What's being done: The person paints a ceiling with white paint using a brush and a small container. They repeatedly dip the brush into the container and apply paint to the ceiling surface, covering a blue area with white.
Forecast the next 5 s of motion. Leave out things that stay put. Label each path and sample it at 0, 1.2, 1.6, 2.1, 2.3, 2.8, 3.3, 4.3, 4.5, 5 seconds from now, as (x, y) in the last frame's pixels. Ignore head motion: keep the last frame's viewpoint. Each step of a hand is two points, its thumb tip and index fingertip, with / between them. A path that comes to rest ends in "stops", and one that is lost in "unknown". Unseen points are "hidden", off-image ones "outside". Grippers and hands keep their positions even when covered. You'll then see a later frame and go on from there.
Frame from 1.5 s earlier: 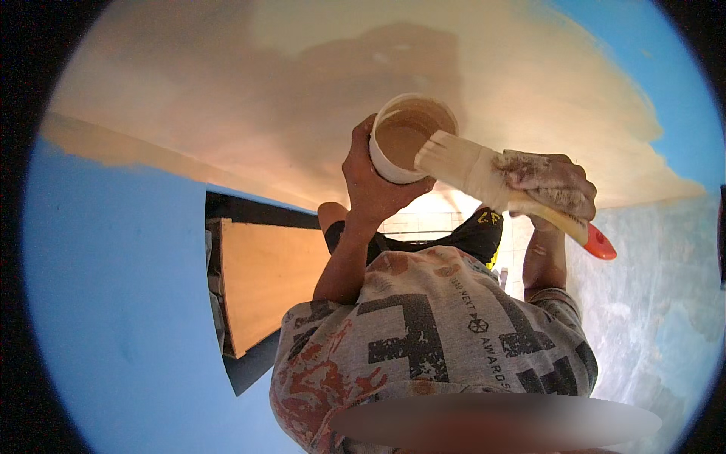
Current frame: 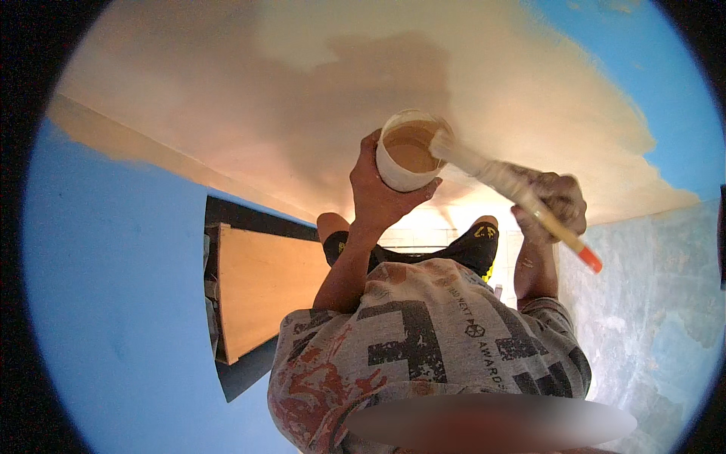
small white paint cup: (413, 151) (371, 75) (369, 79) (382, 89) (382, 103) stops
paintbrush with orange-tipped wooden handle: (513, 191) (480, 52) (464, 57) (470, 84) (458, 97) (564, 6) hidden hidden hidden hidden
left hand: (438, 181)/(391, 130) (407, 101)/(354, 65) (401, 104)/(350, 71) (411, 117)/(365, 79) (413, 122)/(368, 82) (412, 126)/(372, 94) (409, 126)/(361, 93) stops
right hand: (512, 206)/(525, 191) (465, 49)/(475, 48) (446, 56)/(456, 53) (453, 76)/(467, 79) (446, 92)/(461, 92) (583, 9)/outside unknown

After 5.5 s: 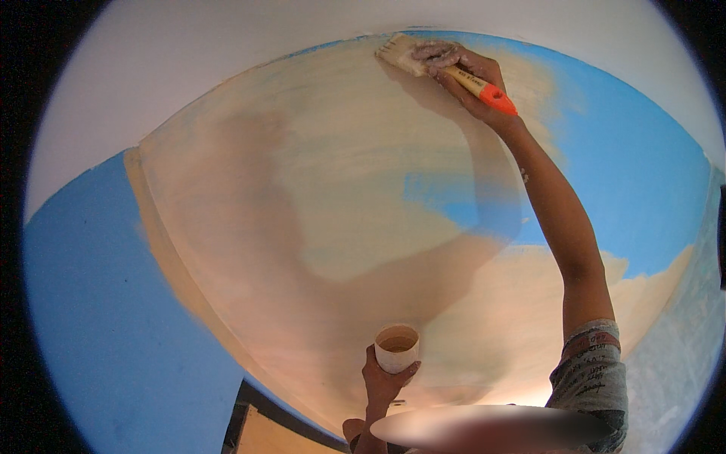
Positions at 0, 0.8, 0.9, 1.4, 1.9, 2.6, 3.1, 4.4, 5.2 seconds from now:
paintbrush with orange-tipped wooden handle: (446, 69) (445, 69) (445, 69) (456, 71) (460, 73) (475, 72) (489, 72) (508, 91) (396, 84)
right hand: (434, 75)/(432, 67) (435, 74)/(432, 67) (436, 74)/(434, 67) (447, 75)/(443, 71) (453, 74)/(447, 72) (467, 76)/(461, 72) (478, 73)/(474, 68) (498, 92)/(497, 89) (383, 89)/(379, 82)

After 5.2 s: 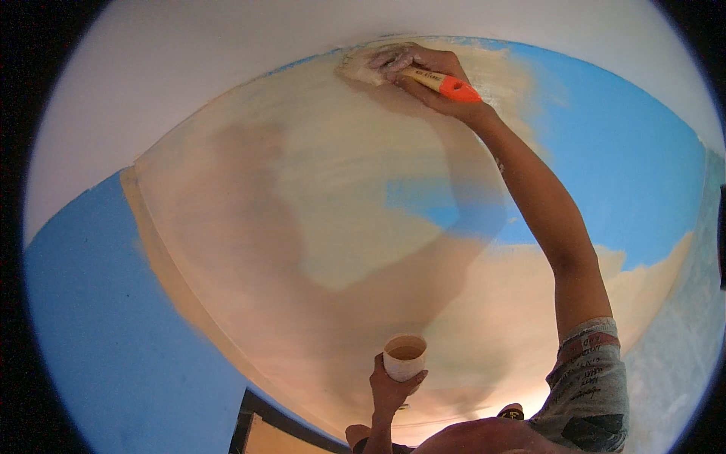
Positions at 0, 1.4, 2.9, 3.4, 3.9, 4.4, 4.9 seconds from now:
paintbrush with orange-tipped wooden handle: (406, 74) (525, 79) (533, 55) (546, 82) (413, 68) (503, 53) (545, 56)
right hand: (392, 79)/(388, 72) (511, 78)/(506, 74) (522, 46)/(519, 46) (525, 74)/(521, 69) (396, 68)/(392, 64) (492, 45)/(486, 42) (535, 47)/(531, 45)

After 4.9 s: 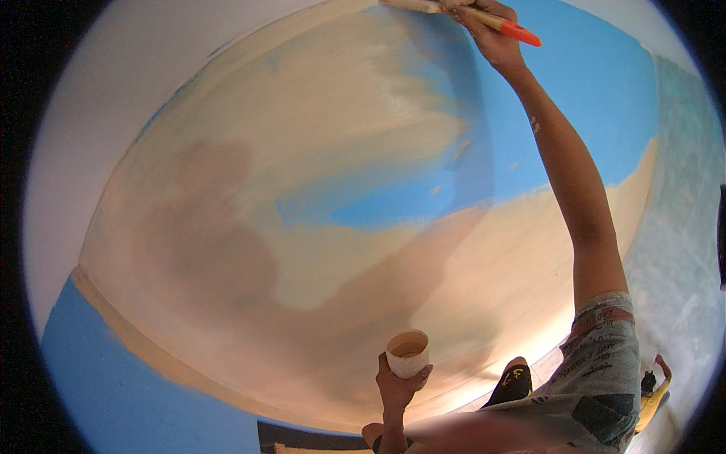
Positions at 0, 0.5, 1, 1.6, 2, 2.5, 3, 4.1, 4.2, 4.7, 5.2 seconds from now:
paintbrush with orange-tipped wooden handle: (463, 11) (541, 46) (416, 47) (355, 32) (526, 36) (351, 41) (355, 34) (521, 42) (580, 96) (542, 309) (440, 270)
left hand: (430, 365)/(397, 350) (434, 361)/(400, 346) (433, 360)/(397, 348) (428, 363)/(392, 351) (433, 364)/(398, 351) (438, 364)/(403, 350) (429, 372)/(394, 358) (439, 365)/(403, 349) (444, 363)/(408, 346) (441, 372)/(402, 354) (425, 357)/(376, 337)
right hand: (449, 4)/(444, 3) (538, 43)/(534, 35) (410, 27)/(392, 40) (337, 26)/(342, 35) (527, 29)/(535, 35) (348, 41)/(352, 33) (338, 32)/(346, 45) (505, 58)/(507, 55) (569, 105)/(566, 101) (539, 308)/(537, 302) (453, 261)/(439, 245)

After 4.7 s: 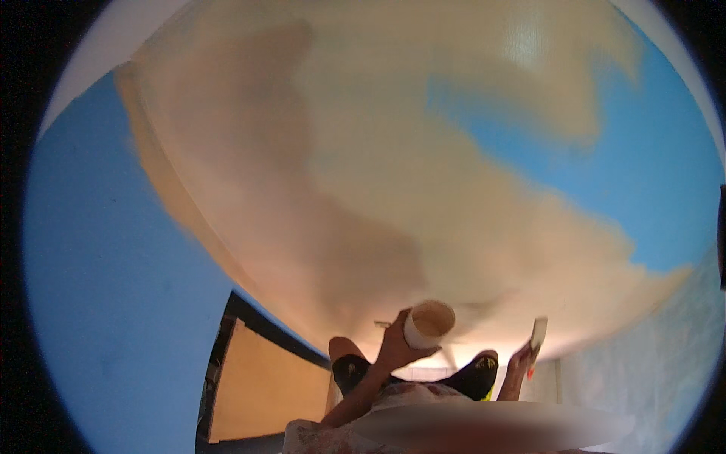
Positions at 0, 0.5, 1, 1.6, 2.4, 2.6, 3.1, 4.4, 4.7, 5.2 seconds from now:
small white paint cup: (429, 323) (425, 307) (433, 309) (437, 310) (429, 320) (430, 320) (430, 315) (425, 292) (424, 283) (420, 283)
paintbrush with orange-tipped wooden handle: (535, 345) (514, 271) (506, 285) (489, 306) (473, 319) (471, 323) (495, 302) (490, 294) stops
left hand: (438, 348)/(416, 309) (443, 335)/(413, 287) (447, 332)/(419, 286) (447, 338)/(431, 288) (448, 340)/(428, 293) (450, 342)/(429, 295) (443, 338)/(417, 291) (444, 314)/(411, 275) (446, 303)/(413, 265) (442, 306)/(407, 268)
right hand: (535, 343)/(536, 335) (533, 275)/(528, 248) (508, 293)/(514, 272) (474, 329)/(466, 306) (464, 333)/(459, 321) (462, 332)/(459, 321) (477, 323)/(476, 296) (486, 294)/(487, 291) (498, 300)/(484, 289) (491, 298)/(481, 273)

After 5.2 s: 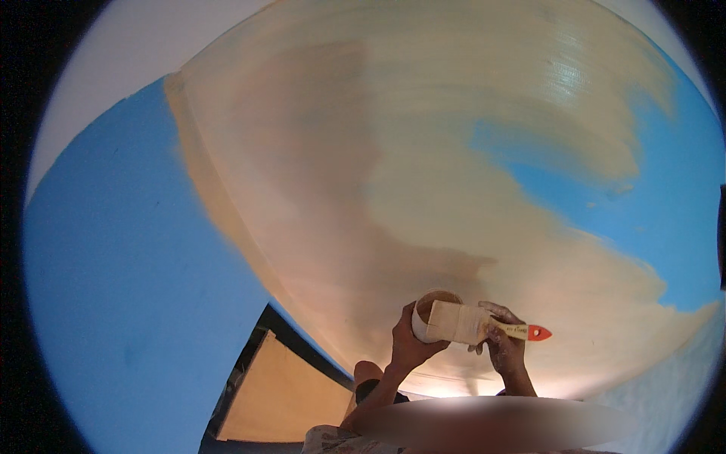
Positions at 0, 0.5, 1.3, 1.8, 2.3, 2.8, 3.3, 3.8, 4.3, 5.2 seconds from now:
small white paint cup: (432, 316) (408, 295) (395, 306) (389, 304) (386, 306) (387, 306) (387, 307) (387, 308) (389, 308) (397, 314)
paintbrush with orange-tipped wooden handle: (488, 327) (485, 113) outside outside outside outside outside outside outside outside
left hand: (450, 337)/(423, 301) (433, 317)/(394, 285) (420, 326)/(381, 293) (413, 323)/(374, 292) (411, 325)/(373, 293) unknown
right hand: (489, 328)/(484, 307) (485, 108)/(481, 83) outside outside outside outside outside outside outside outside

